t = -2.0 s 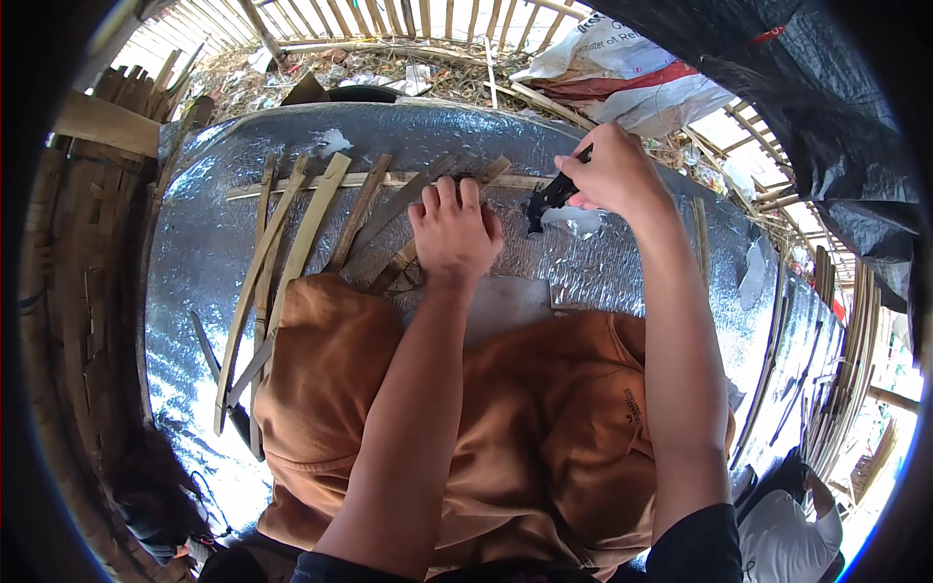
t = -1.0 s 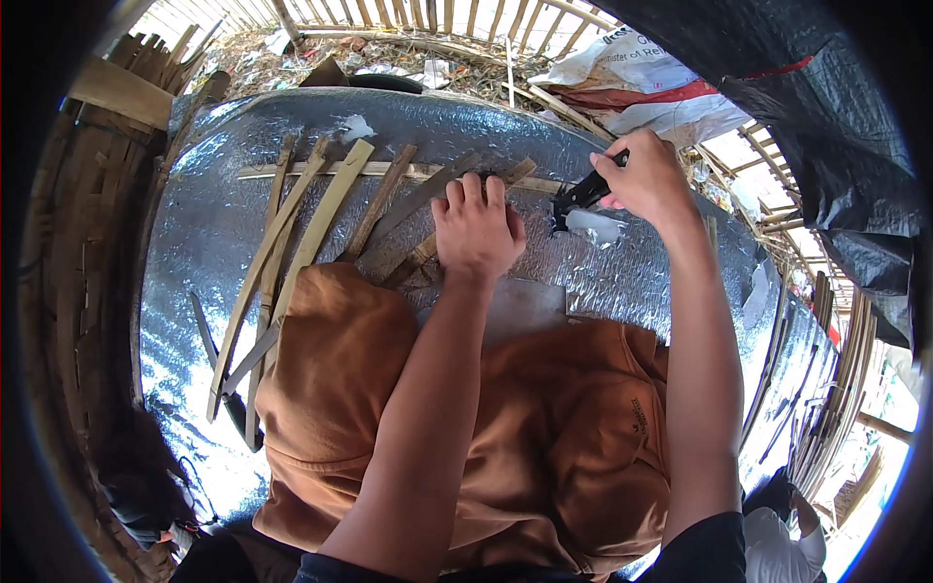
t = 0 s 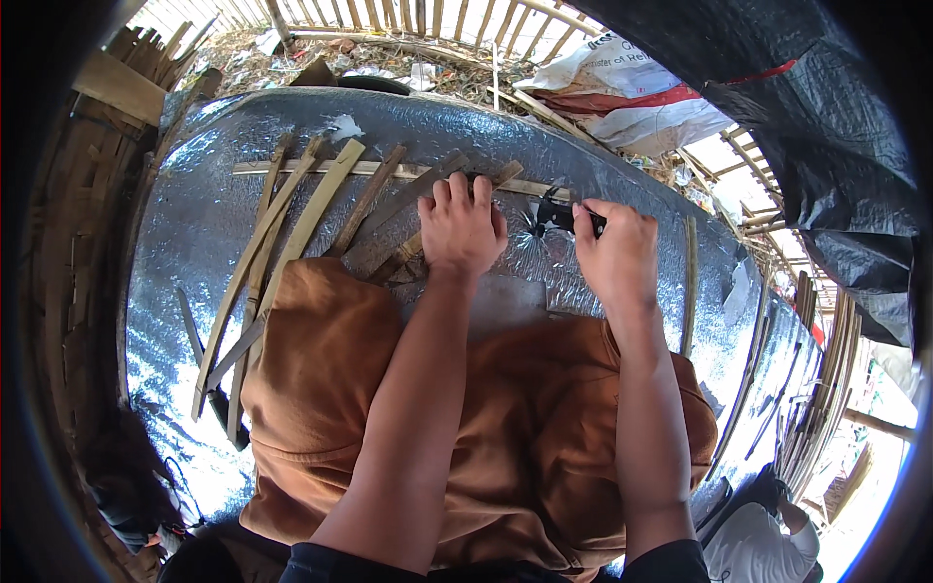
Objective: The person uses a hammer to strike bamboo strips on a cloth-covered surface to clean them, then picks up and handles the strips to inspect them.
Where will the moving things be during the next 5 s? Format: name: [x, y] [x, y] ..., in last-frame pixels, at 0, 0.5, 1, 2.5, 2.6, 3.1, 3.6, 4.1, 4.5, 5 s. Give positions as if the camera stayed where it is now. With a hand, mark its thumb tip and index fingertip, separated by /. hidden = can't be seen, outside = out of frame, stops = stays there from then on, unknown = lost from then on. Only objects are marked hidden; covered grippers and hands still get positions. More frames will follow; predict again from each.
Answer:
black multitool claw hammer: [563, 217] [560, 210] [567, 225] [627, 313] [624, 320] [604, 339] [605, 349] [607, 364] [586, 397] [724, 305]
small metal nail: hidden hidden hidden [658, 243] [655, 246] [639, 270] [645, 286] [654, 305] [644, 291] [636, 288]
left hand: [489, 213]/[476, 194] [490, 212]/[476, 193] [488, 211]/[477, 192] [578, 234]/[581, 232] [604, 243]/[604, 243] [632, 261]/[634, 266] [636, 280]/[643, 273] [639, 301]/[646, 297] [638, 288]/[637, 290] [630, 287]/[627, 272]
right hand: [582, 204]/[591, 202] [571, 214]/[592, 225] [575, 238]/[594, 244] [642, 356]/[605, 344] [641, 364]/[602, 352] [639, 386]/[582, 374] [647, 382]/[595, 376] [644, 407]/[600, 389] [625, 426]/[587, 404] [728, 323]/[703, 309]

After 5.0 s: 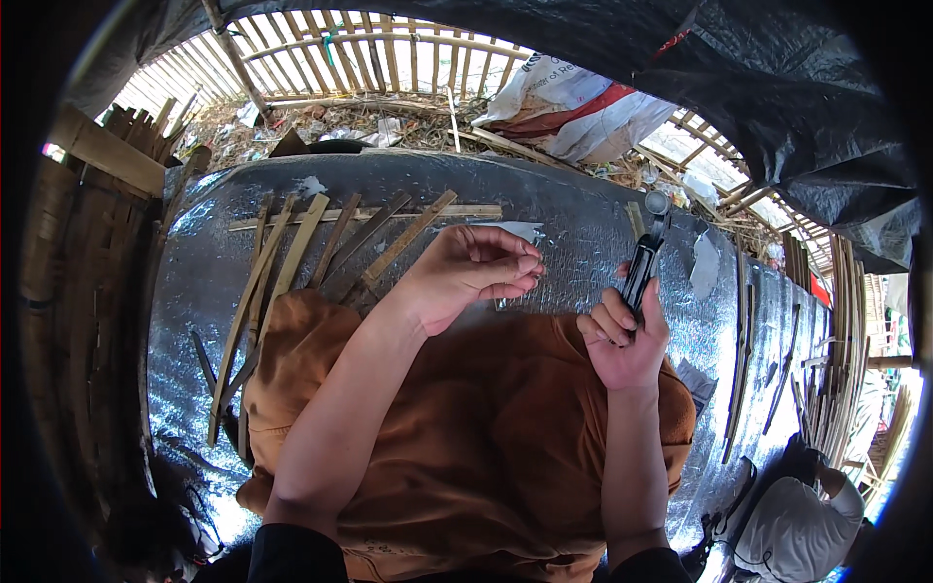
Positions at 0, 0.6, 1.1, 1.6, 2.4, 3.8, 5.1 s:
black multitool claw hammer: [641, 262] [628, 257] [610, 259] [574, 267] [528, 275] [506, 318] [506, 318]
small metal nail: [539, 264] [524, 247] [525, 245] [518, 243] [512, 235] [529, 283] hidden
left hand: [529, 262]/[532, 253] [517, 249]/[518, 244] [519, 252]/[512, 250] [513, 247]/[506, 242] [504, 239]/[495, 235] [514, 280]/[517, 273] [335, 128]/[330, 110]
right hand: [655, 279]/[621, 271] [643, 273]/[613, 266] [626, 274]/[595, 266] [588, 274]/[565, 282] [530, 291]/[530, 302] [532, 289]/[530, 285] [569, 126]/[578, 46]

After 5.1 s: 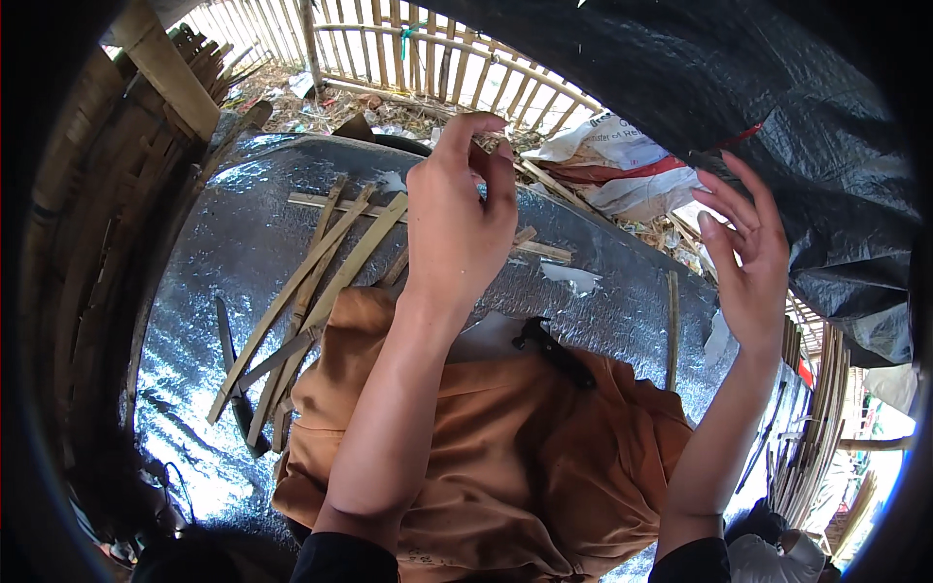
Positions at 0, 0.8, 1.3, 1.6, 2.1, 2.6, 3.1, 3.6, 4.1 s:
left hand: [505, 151]/[500, 129] [529, 198]/[522, 180] [555, 431]/[600, 414] [536, 412]/[554, 404] [508, 414]/[522, 409] [476, 406]/[487, 403] [470, 402]/[480, 397] [473, 405]/[485, 398] [480, 408]/[492, 399]
right hand: [692, 224]/[717, 164] [717, 436]/[721, 430] [670, 491]/[676, 488] [666, 477]/[670, 475] [688, 437]/[693, 416] [668, 488]/[680, 465] [669, 449]/[671, 443] [666, 442]/[666, 437] [674, 440]/[673, 439]

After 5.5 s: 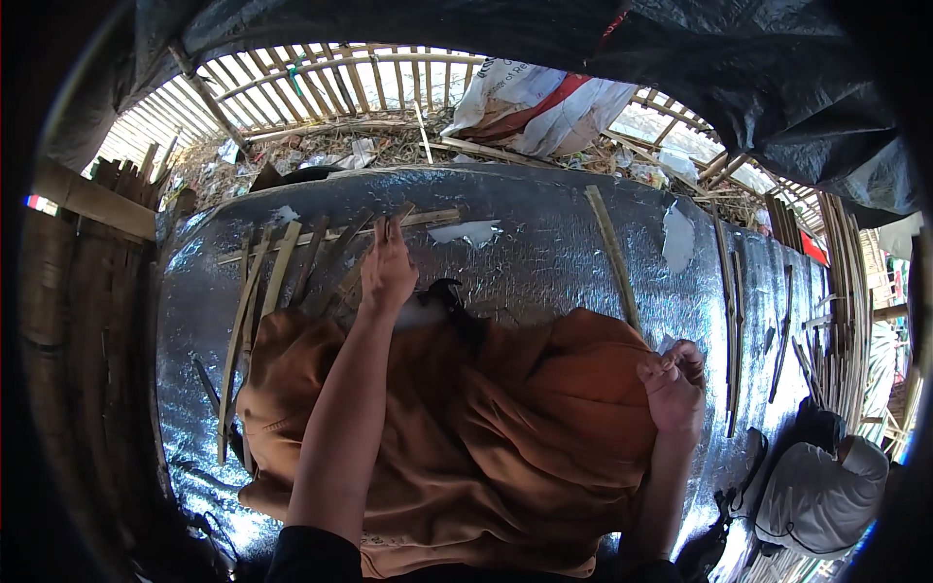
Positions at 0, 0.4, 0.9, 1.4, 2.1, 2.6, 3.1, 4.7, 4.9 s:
black multitool claw hammer: [458, 312] [458, 312] [458, 312] [458, 312] [458, 312] [458, 312] [458, 312] [469, 287] [472, 273]
small metal nail: [666, 364] [662, 365] [662, 364] [661, 361] [660, 357] [495, 283] [445, 242] [373, 286] [379, 260]
left hand: [401, 250]/[393, 219] [391, 241]/[376, 223] [384, 239]/[378, 233] [390, 246]/[382, 223] [385, 252]/[378, 225] [494, 302]/[498, 275] [436, 261]/[440, 246] [365, 297]/[365, 283] [377, 267]/[375, 258]
right hand: [666, 370]/[676, 352] [686, 368]/[695, 343] [689, 367]/[697, 339] [687, 365]/[693, 334] [673, 359]/[681, 343] [508, 286]/[511, 278] [474, 290]/[487, 273] [472, 312]/[485, 296] [473, 297]/[488, 281]

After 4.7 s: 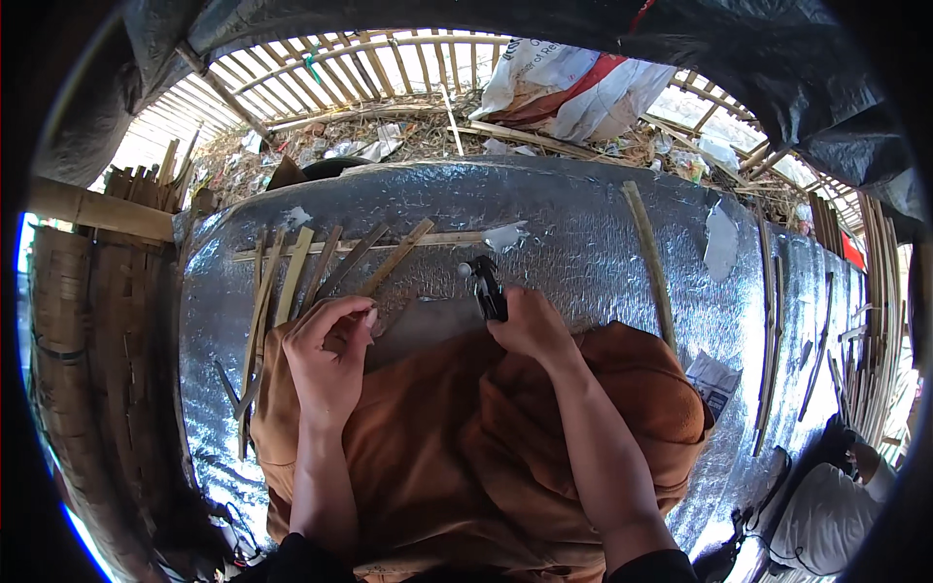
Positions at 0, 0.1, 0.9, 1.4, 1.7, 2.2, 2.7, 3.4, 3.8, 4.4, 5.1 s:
black multitool claw hammer: [490, 291] [493, 277] [511, 261] [512, 259] [509, 256] [503, 236] [492, 244] [496, 244] [483, 257] [493, 248] [495, 247]
small metal nail: [375, 306] [378, 281] [458, 229] [462, 232] [469, 232] [475, 236] [473, 234] stops
left hand: [367, 318]/[366, 304] [375, 290]/[373, 279] [451, 230]/[446, 225] [458, 232]/[452, 228] [465, 234]/[462, 232] [472, 236]/[469, 234] [469, 238]/[466, 235] stops
right hand: [491, 320]/[507, 301] [492, 305]/[510, 286] [502, 272]/[505, 274] [503, 275]/[507, 275] [498, 272]/[506, 276] [496, 253]/[510, 243] [489, 266]/[504, 246] [490, 270]/[509, 248] [483, 280]/[500, 256] [484, 280]/[499, 257] [486, 275]/[506, 255]

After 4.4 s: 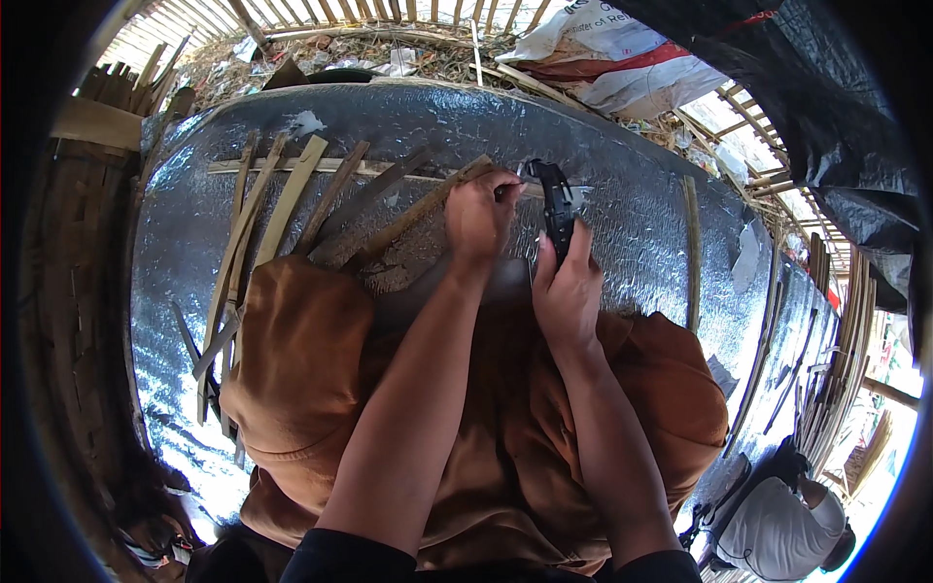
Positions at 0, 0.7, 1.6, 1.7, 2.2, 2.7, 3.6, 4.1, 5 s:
black multitool claw hammer: [557, 208] [560, 208] [549, 210] [571, 198] [582, 198] [583, 198] [549, 209] [545, 205] [571, 208]
left hand: [516, 186]/[513, 183] [517, 182]/[511, 176] [516, 185]/[512, 183] [519, 183]/[511, 176] [522, 182]/[514, 175] [520, 186]/[509, 175] [523, 187]/[506, 179] [523, 184]/[505, 176] [522, 210]/[508, 190]
right hand: [538, 242]/[561, 220] [544, 237]/[570, 219] [541, 238]/[567, 220] [546, 230]/[574, 210] [561, 227]/[592, 207] [565, 220]/[586, 209] [541, 237]/[562, 218] [537, 236]/[559, 216] [557, 228]/[576, 215]

